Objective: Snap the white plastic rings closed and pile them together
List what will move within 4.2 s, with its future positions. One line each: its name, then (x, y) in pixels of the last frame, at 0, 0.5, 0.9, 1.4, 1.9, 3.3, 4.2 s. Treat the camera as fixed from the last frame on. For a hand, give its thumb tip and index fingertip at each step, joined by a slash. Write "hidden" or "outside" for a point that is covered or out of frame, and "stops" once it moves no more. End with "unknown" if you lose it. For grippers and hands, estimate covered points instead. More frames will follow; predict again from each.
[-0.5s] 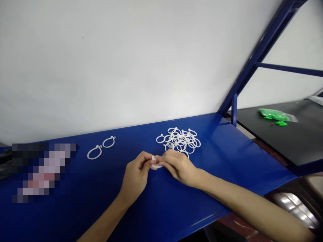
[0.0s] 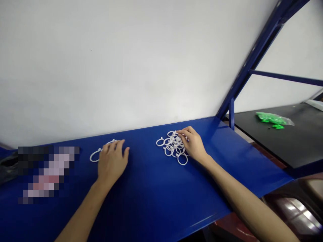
white plastic ring: (111, 144) (129, 156) (132, 157) (149, 159) (156, 162) (183, 140) hidden
white plastic ring: (96, 156) (96, 156) (96, 156) (96, 156) (96, 156) (136, 159) (155, 165)
left hand: (128, 148)/(126, 141) (132, 150)/(131, 150) (130, 152)/(131, 153) (145, 155)/(145, 152) (153, 158)/(154, 158) (138, 157)/(140, 155) (153, 161)/(156, 160)
right hand: (180, 134)/(176, 133) (184, 134)/(182, 135) (185, 135)/(184, 136) (164, 154)/(162, 150) (160, 162)/(159, 162) (179, 136)/(176, 135) (161, 165)/(158, 168)

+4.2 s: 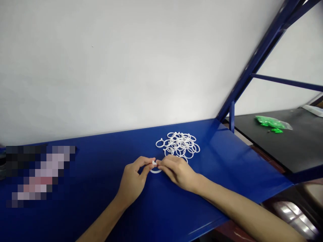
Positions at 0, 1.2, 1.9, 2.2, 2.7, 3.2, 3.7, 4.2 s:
white plastic ring: (160, 143) (160, 143) (160, 143) (160, 143) (154, 149) (153, 159) (153, 159) (155, 161)
white plastic ring: hidden (162, 144) (162, 144) (162, 144) (156, 148) (151, 155) (153, 157) (155, 160)
white plastic ring: hidden hidden hidden hidden hidden (168, 153) (165, 150) (156, 158)
left hand: (153, 163)/(155, 162) (146, 161)/(146, 151) (146, 161)/(145, 151) (147, 161)/(146, 151) (146, 161)/(145, 151) (148, 163)/(153, 152) (150, 163)/(152, 162) (152, 165)/(150, 163)
right hand: (161, 168)/(158, 170) (157, 179)/(153, 173) (157, 178)/(153, 173) (161, 158)/(158, 154) (154, 151)/(156, 150) (170, 148)/(169, 147) (165, 153)/(165, 154) (154, 165)/(156, 164)

